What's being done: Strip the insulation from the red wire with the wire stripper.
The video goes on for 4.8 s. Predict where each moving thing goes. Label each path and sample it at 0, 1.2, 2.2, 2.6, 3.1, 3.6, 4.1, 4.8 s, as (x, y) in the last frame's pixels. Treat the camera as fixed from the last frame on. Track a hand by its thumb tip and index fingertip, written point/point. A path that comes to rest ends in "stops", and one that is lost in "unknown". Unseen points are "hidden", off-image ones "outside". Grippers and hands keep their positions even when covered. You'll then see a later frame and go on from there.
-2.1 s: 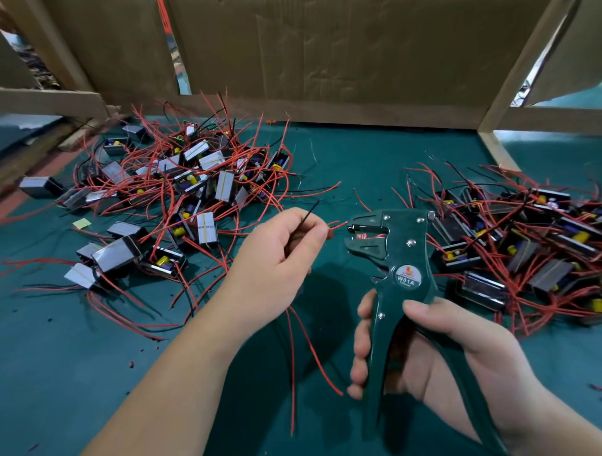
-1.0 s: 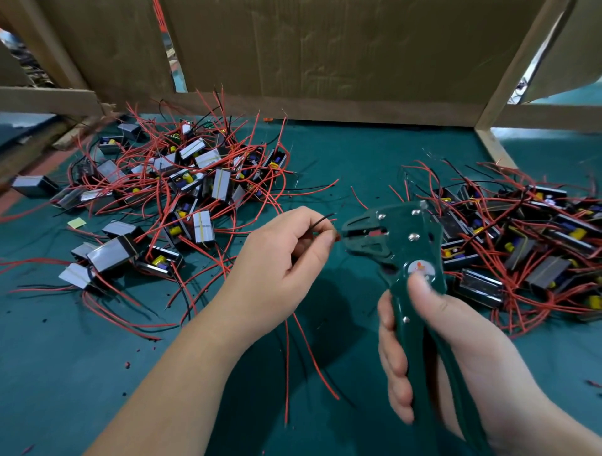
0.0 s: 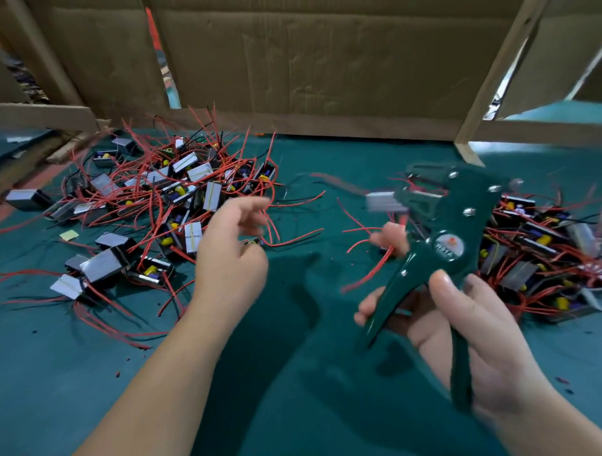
green wire stripper: (446, 252) (425, 256) (412, 262) (398, 269) (393, 281) (396, 286) (398, 286) (383, 287)
small black module with red and black wires: (386, 201) (454, 236) stops
small black module with red and black wires: (193, 238) hidden (261, 221) (249, 230) (256, 239) (254, 239) (252, 238) (250, 233)
left hand: (248, 252)/(269, 204) (168, 232)/(168, 162) (261, 216)/(264, 213) (289, 233)/(291, 210) (306, 247)/(294, 235) (301, 246)/(291, 234) (298, 246)/(289, 234) (295, 235)/(288, 223)
right hand: (442, 285)/(384, 244) (428, 272)/(372, 235) (429, 290)/(355, 250) (417, 306)/(343, 266) (365, 305)/(398, 369) (393, 295)/(345, 326) (397, 295)/(354, 337) (411, 335)/(340, 322)

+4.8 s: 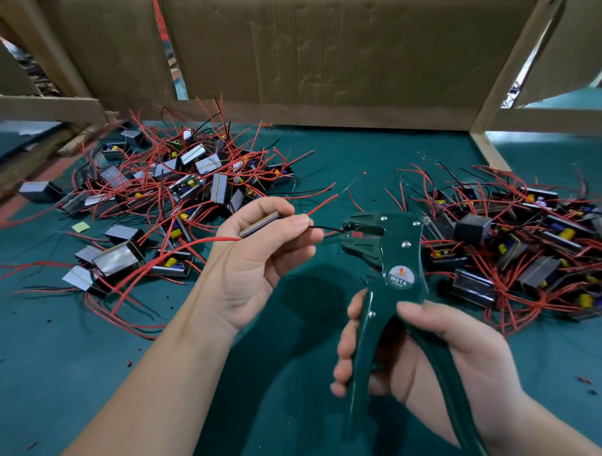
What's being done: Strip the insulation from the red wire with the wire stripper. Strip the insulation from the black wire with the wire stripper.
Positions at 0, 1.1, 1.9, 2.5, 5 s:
green wire stripper: (399, 282) (412, 288) (442, 260) (405, 270) hidden
small black module with red and black wires: (260, 225) (263, 226) (295, 231) (329, 257) hidden
small black module with red and black wires: (171, 264) (171, 264) (171, 264) (171, 264) (280, 217)
left hand: (306, 227)/(299, 215) (309, 230)/(302, 218) (318, 274)/(316, 213) (338, 286)/(316, 220) (285, 234)/(233, 158)
right hand: (430, 333)/(352, 317) (391, 321)/(357, 332) (442, 301)/(374, 271) (416, 353)/(341, 295) unknown

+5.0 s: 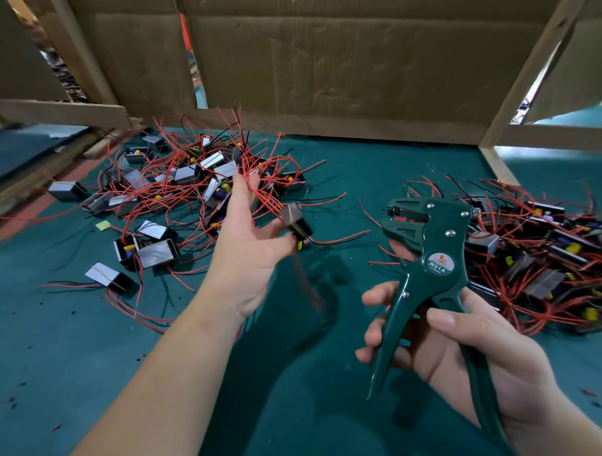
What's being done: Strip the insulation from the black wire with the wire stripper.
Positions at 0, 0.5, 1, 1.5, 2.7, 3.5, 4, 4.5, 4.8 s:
green wire stripper: hidden hidden (426, 274) (440, 270) (474, 252) (410, 293) (423, 286) (434, 279) (439, 267)
small black module with red and black wires: (295, 221) (296, 218) (298, 258) (314, 316) hidden hidden hidden hidden hidden
left hand: (299, 238)/(252, 164) (284, 197)/(288, 211) (296, 208)/(298, 206) (370, 291)/(358, 307) (343, 248)/(336, 250) (337, 250)/(339, 250) (338, 251)/(340, 251) (335, 258)/(341, 229) (332, 247)/(335, 241)

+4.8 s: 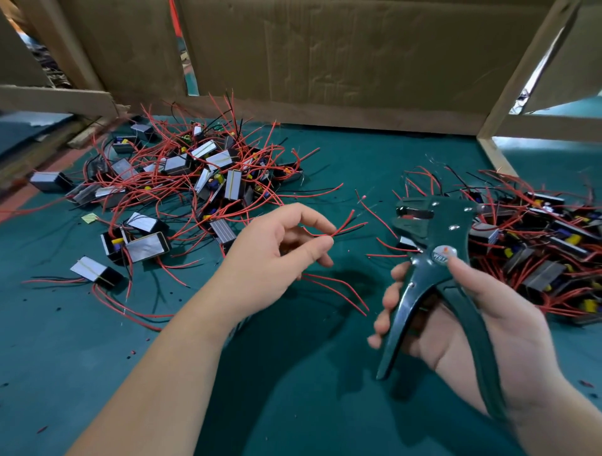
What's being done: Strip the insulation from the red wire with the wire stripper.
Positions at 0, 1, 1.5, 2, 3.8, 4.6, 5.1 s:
small black module with red and black wires: hidden hidden hidden hidden (284, 293) (287, 299) (302, 300)

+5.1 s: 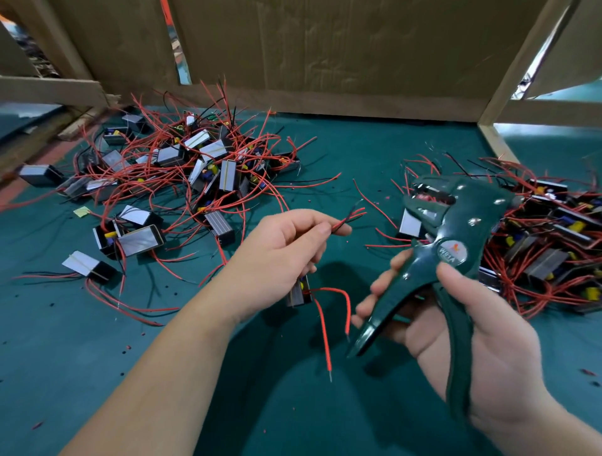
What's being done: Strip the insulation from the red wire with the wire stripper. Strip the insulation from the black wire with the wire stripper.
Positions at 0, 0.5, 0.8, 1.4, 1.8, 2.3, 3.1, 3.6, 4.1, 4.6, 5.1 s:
green wire stripper: (449, 257) (414, 273) (404, 274) (460, 241) (558, 193) outside (601, 209) (493, 228) (409, 242) (443, 231) (427, 244)
small black module with red and black wires: (299, 291) (322, 286) (344, 252) (365, 230) (464, 169) hidden hidden hidden (521, 253) stops
left hand: (324, 221)/(352, 232) (325, 212)/(341, 230) (319, 204)/(339, 215) (301, 220)/(305, 243) (256, 190)/(263, 189) (254, 221)/(245, 179) (263, 221)/(255, 181) (262, 216)/(255, 178) (263, 219)/(254, 182) (264, 225)/(257, 194) (255, 225)/(241, 191)
right hand: (431, 268)/(384, 269) (423, 335)/(337, 277) (425, 330)/(336, 271) (470, 298)/(383, 243) (501, 211)/(471, 197) (535, 200)/(525, 188) (533, 223)/(509, 196) unknown

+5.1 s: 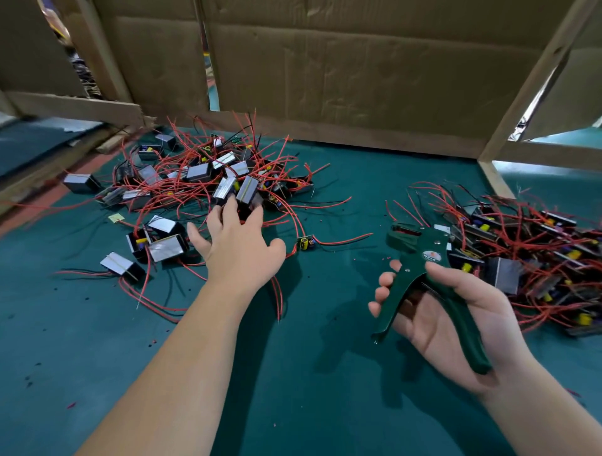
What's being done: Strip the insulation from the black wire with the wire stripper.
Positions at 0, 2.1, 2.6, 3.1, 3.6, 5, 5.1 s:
green wire stripper: (429, 261) (456, 258) (452, 259) (448, 260) (424, 279) (436, 273) (460, 263)
small black module with red and black wires: (247, 191) hidden hidden (318, 295) (303, 286) hidden hidden
left hand: (272, 238)/(261, 207) (371, 268)/(370, 281) (370, 282)/(358, 285) (336, 233)/(327, 250) (346, 234)/(356, 230) (345, 246)/(342, 257) (334, 238)/(332, 248)
right hand: (425, 268)/(389, 273) (466, 308)/(394, 267) unknown

